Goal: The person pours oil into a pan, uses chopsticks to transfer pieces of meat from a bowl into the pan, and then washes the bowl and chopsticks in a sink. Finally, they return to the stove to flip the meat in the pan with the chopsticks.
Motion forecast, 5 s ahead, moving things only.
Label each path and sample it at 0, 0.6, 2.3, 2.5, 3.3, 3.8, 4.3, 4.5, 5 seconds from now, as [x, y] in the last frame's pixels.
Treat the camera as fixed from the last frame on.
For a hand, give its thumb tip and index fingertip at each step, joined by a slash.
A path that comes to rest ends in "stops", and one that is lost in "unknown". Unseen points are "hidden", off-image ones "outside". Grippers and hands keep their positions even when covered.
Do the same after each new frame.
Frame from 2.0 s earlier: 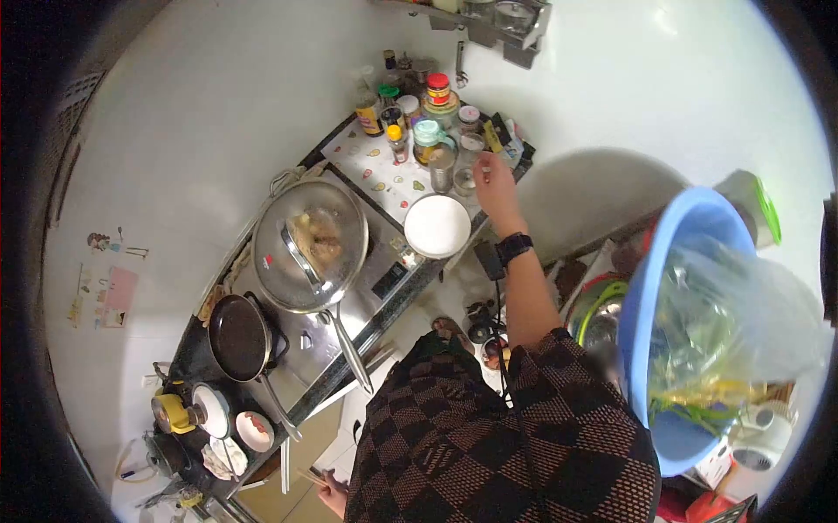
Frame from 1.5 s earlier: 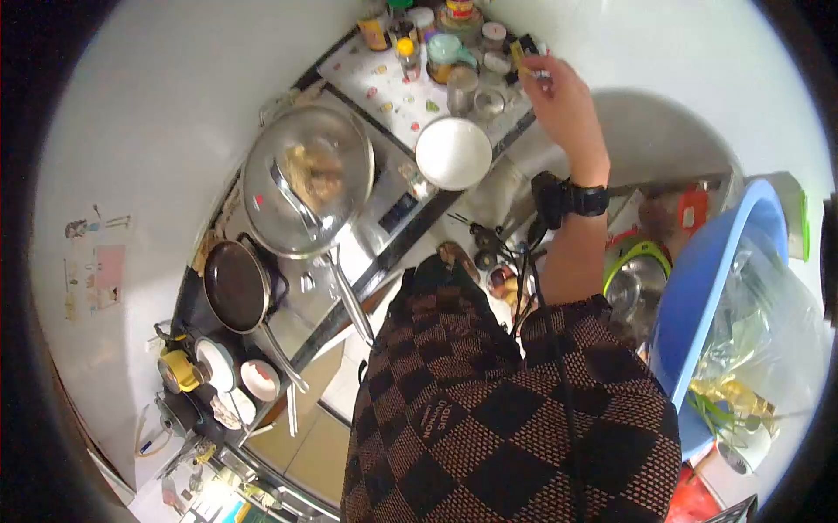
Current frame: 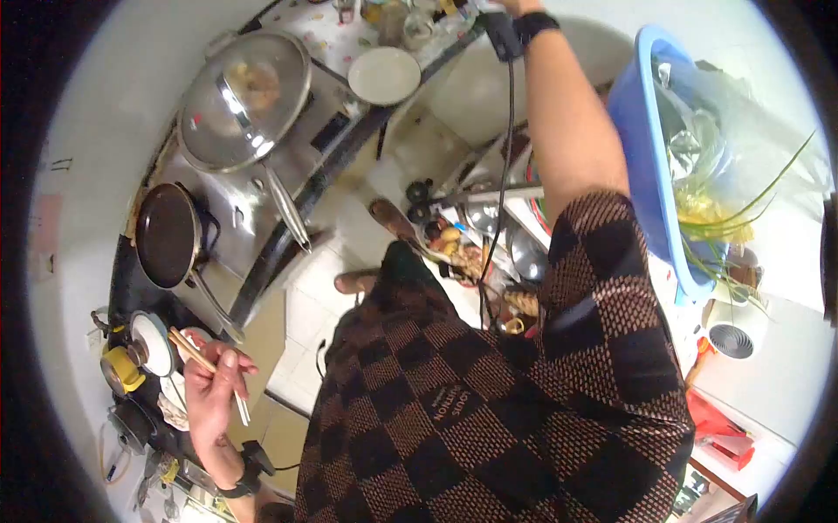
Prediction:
pair of wooden chopsticks: [207, 366] [177, 331] hidden [183, 371] [259, 355] [251, 411] [270, 454] [275, 457] [285, 470]
glass oil jug with a mint-green lid: [381, 10] [381, 10] hidden hidden [373, 114] [182, 224] [163, 271] [170, 259] [161, 260]
left hand: [229, 350]/[243, 363] [195, 309]/[208, 311] unknown
right hand: outside [424, 5]/[426, 3] unknown

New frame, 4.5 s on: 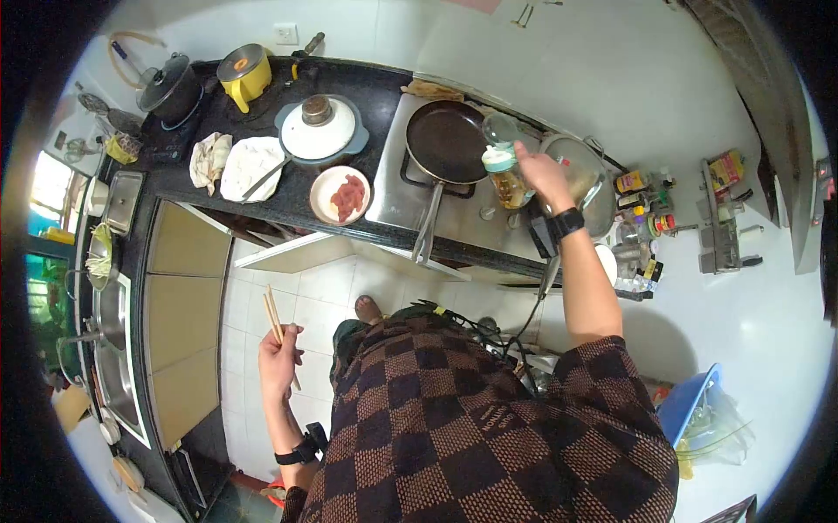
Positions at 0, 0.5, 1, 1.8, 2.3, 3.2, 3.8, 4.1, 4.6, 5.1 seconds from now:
pair of wooden chopsticks: [280, 335] [255, 350] [252, 351] [257, 346] [263, 331] [341, 275] [425, 284] [411, 278] [392, 269] [376, 262]
glass oil jug with a mint-green lid: [505, 175] [488, 159] [487, 155] [490, 149] [493, 140] [689, 265] [661, 242] [644, 235] [645, 235] [660, 243]
left hand: [294, 326]/[303, 334] [265, 337]/[274, 346] [262, 338]/[271, 347] [266, 335]/[276, 344] [277, 319]/[284, 329] [362, 255]/[356, 262] [437, 274]/[430, 304] [430, 291]/[421, 293] [448, 270]/[442, 282] [391, 244]/[389, 258]
right hand: [520, 144]/[524, 167] [485, 129]/[505, 143] [479, 127]/[501, 139] [476, 120]/[500, 129] [492, 112]/[514, 131] [697, 278]/[678, 282] [673, 253]/[655, 253] [647, 247]/[647, 247] [658, 246]/[645, 249] [673, 237]/[673, 236]

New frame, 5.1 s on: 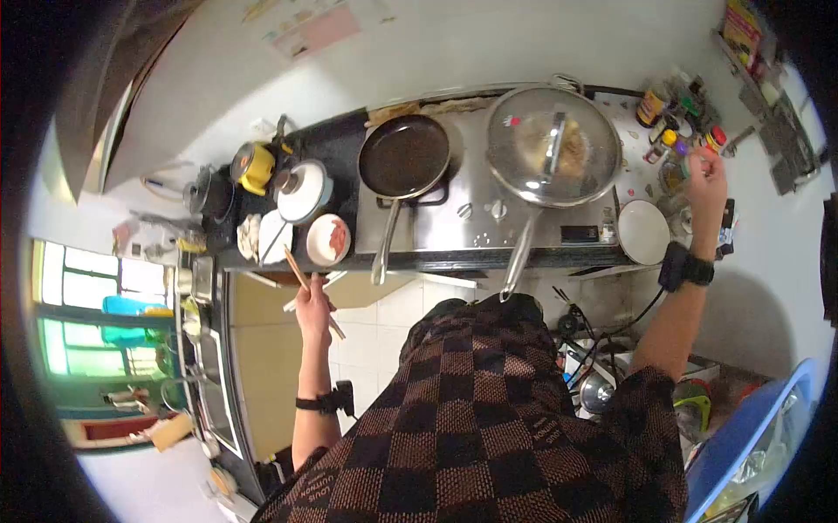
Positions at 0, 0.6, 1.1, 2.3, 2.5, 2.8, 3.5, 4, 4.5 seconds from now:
pair of wooden chopsticks: [312, 292] [270, 293] [316, 251] [334, 248] [333, 250] [335, 232] [411, 186] [400, 194] [394, 194]
small slice of raw meat: hidden hidden hidden hidden [309, 249] [307, 225] [380, 186] [376, 182] [370, 184]
left hand: [318, 275]/[330, 285] [256, 280]/[263, 276] [301, 296]/[320, 298] [278, 320]/[288, 323] [280, 318]/[290, 320] [286, 315]/[297, 318] [298, 315]/[309, 317] [301, 317]/[313, 319] unknown
right hand: [695, 153]/[700, 153] [304, 316]/[302, 293] [313, 248]/[321, 250] [329, 241]/[335, 243] [328, 241]/[334, 244] [331, 225]/[338, 225] [408, 177]/[415, 184] [394, 185]/[402, 185] [387, 193]/[392, 189]

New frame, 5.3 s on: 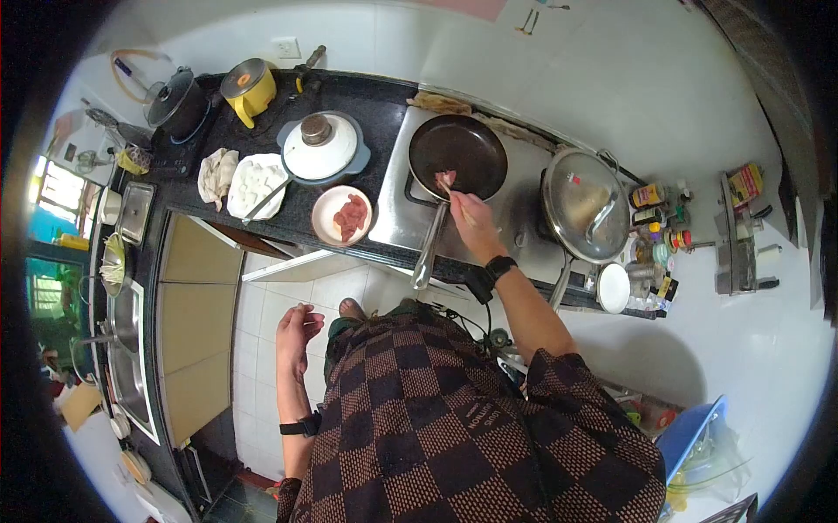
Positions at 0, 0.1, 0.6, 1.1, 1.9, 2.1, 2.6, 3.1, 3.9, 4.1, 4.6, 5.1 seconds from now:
pair of wooden chopsticks: [458, 204] [467, 202] [491, 215] [492, 208] [487, 207] [491, 204] [486, 201] [488, 202] [498, 184] [500, 190] [431, 214] [345, 239]
small slice of raw meat: [445, 179] [446, 180] [457, 187] [466, 188] [460, 188] [461, 186] [459, 185] [461, 184] [484, 161] [484, 168] stops
left hand: [302, 305]/[315, 308] [302, 305]/[314, 308] [305, 300]/[317, 303] [306, 298]/[318, 301] [306, 297]/[318, 300] [304, 297]/[317, 301] [300, 296]/[313, 300] [298, 297]/[311, 300] [285, 307]/[297, 310] [284, 303]/[296, 306] [281, 281]/[293, 286] [255, 288]/[267, 293]
right hand: [454, 202]/[456, 198] [462, 197]/[461, 191] [492, 207]/[486, 209] [495, 201]/[494, 205] [490, 198]/[479, 201] [497, 198]/[485, 200] [484, 192]/[482, 193] [490, 194]/[489, 202] [495, 174]/[495, 178] [501, 180]/[501, 184] [436, 206]/[436, 207] [341, 234]/[343, 229]

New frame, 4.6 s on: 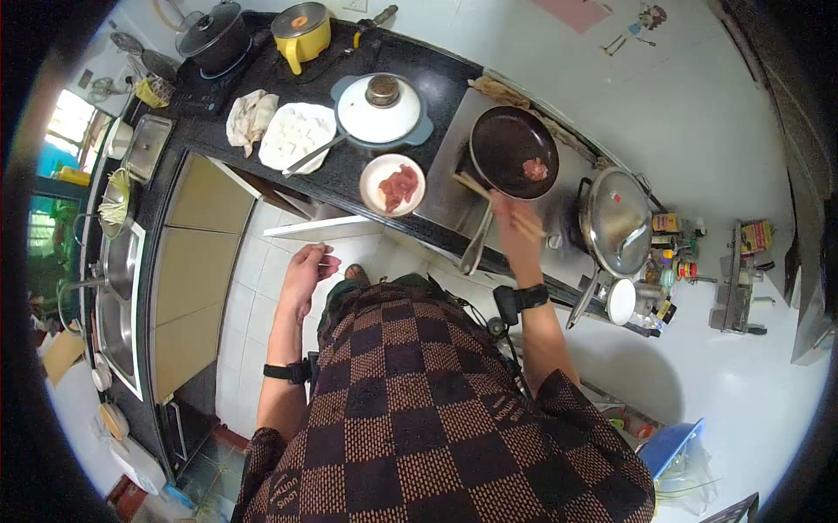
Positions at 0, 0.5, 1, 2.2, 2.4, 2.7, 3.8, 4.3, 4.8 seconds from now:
pair of wooden chopsticks: [499, 205] [401, 212] [402, 208] [562, 199] [525, 203] [537, 195] [513, 178] stops
large slice of raw meat: [406, 179] [406, 179] [403, 179] [529, 164] [511, 175] [504, 169] [486, 153] [485, 141] [485, 142]
left hand: [322, 245]/[333, 252] [288, 249]/[300, 256] [280, 248]/[292, 255] [317, 268]/[328, 273] [318, 282]/[330, 286] [326, 279]/[337, 282] [329, 298]/[340, 298] [329, 294]/[341, 297] [326, 288]/[338, 290]
right hand: [507, 199]/[504, 199] [398, 205]/[400, 200] [401, 204]/[403, 197] [574, 195]/[560, 186] [530, 193]/[524, 189] [539, 188]/[532, 186] [512, 172]/[508, 170] [512, 169]/[510, 165] [518, 170]/[515, 167]

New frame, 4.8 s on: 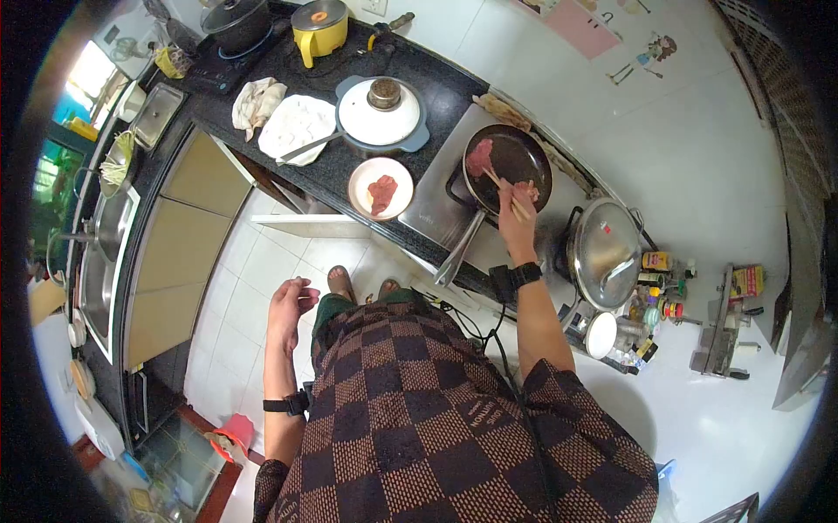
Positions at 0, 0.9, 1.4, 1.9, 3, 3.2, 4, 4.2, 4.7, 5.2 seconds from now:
pair of wooden chopsticks: [503, 191] [394, 210] [375, 211] [415, 219] [510, 229] [523, 229] [516, 222] [525, 219] [511, 220] [525, 220]
dark red slice of raw meat: [382, 194] [382, 194] [382, 187] [380, 192] [493, 191] [494, 192] [507, 195] [504, 196] stops
left hand: [300, 279]/[311, 283] [263, 244]/[274, 252] [250, 242]/[261, 249] [253, 235]/[263, 244] [301, 244]/[312, 251] [309, 252]/[320, 257] [325, 264]/[335, 269] stops
right hand: [506, 187]/[504, 184] [391, 205]/[394, 203] [372, 208]/[375, 198] [429, 212]/[414, 207] [510, 218]/[509, 212] [521, 220]/[518, 217] [515, 216]/[516, 211] [522, 212]/[522, 209] [512, 215]/[509, 210] [534, 211]/[520, 207]

